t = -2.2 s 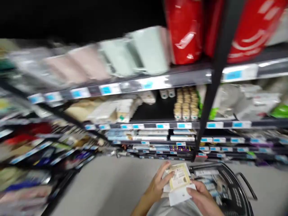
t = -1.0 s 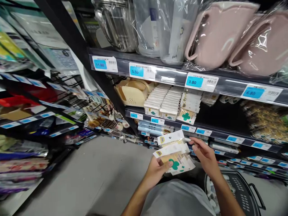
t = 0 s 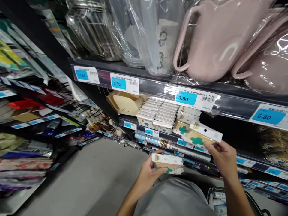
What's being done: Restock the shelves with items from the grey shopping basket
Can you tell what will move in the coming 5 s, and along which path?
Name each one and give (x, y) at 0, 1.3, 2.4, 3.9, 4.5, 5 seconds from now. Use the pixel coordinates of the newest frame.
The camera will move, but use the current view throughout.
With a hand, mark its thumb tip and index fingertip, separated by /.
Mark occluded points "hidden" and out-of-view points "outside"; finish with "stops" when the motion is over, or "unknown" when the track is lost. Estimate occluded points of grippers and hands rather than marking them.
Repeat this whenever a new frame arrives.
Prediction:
toothpick pack with green clover: (202, 137) (185, 127) hidden hidden hidden hidden
toothpick pack with green clover: (167, 164) (169, 156) (192, 129) (185, 129) hidden hidden
toothpick pack with green clover: hidden hidden (168, 150) (185, 148) (186, 131) (186, 131)
toothpick pack with green clover: hidden hidden (170, 157) (161, 154) (158, 153) (167, 155)
left hand: (167, 168)/(162, 153) (170, 158)/(163, 148) (160, 153)/(155, 146) (163, 155)/(155, 150) (161, 155)/(154, 150) (169, 156)/(163, 150)
right hand: (202, 143)/(203, 145) (189, 146)/(191, 140) (195, 136)/(198, 140) (193, 149)/(194, 154) (193, 133)/(194, 135) (184, 155)/(186, 144)

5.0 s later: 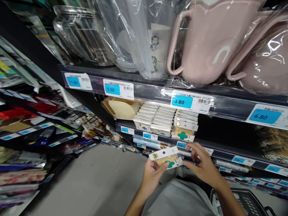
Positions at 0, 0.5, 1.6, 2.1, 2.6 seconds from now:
toothpick pack with green clover: (166, 159) (198, 134) (186, 130) (187, 128) (184, 130)
left hand: (169, 161)/(162, 154) (169, 160)/(165, 150) (164, 159)/(163, 153) stops
right hand: (184, 158)/(185, 147) (200, 141)/(202, 143) (188, 136)/(192, 135) (190, 134)/(195, 136) (187, 134)/(193, 130)

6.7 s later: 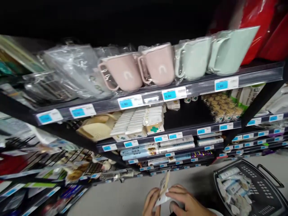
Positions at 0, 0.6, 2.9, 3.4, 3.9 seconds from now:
toothpick pack with green clover: (164, 189) (161, 174) (176, 129) (176, 129) (173, 125)
right hand: (173, 209)/(164, 195) (177, 162)/(169, 160) (183, 127)/(179, 127) (183, 126)/(179, 127) (182, 126)/(179, 125)

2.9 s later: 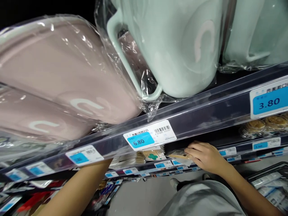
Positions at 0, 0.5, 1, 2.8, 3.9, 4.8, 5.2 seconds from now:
toothpick pack with green clover: (180, 156) (180, 157) (175, 155) (154, 182) (152, 154) stops

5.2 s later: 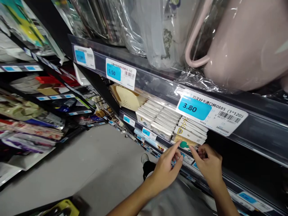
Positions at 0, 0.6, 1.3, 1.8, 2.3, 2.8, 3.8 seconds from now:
left hand: (180, 157)/(182, 141) (181, 158)/(184, 146) (181, 160)/(182, 147) (179, 162)/(182, 146) (162, 186)/(168, 180) (152, 201)/(156, 197) outside
right hand: (190, 147)/(198, 155) (190, 149)/(197, 156) (194, 150)/(198, 155) (200, 177)/(203, 190) (175, 214)/outside outside outside

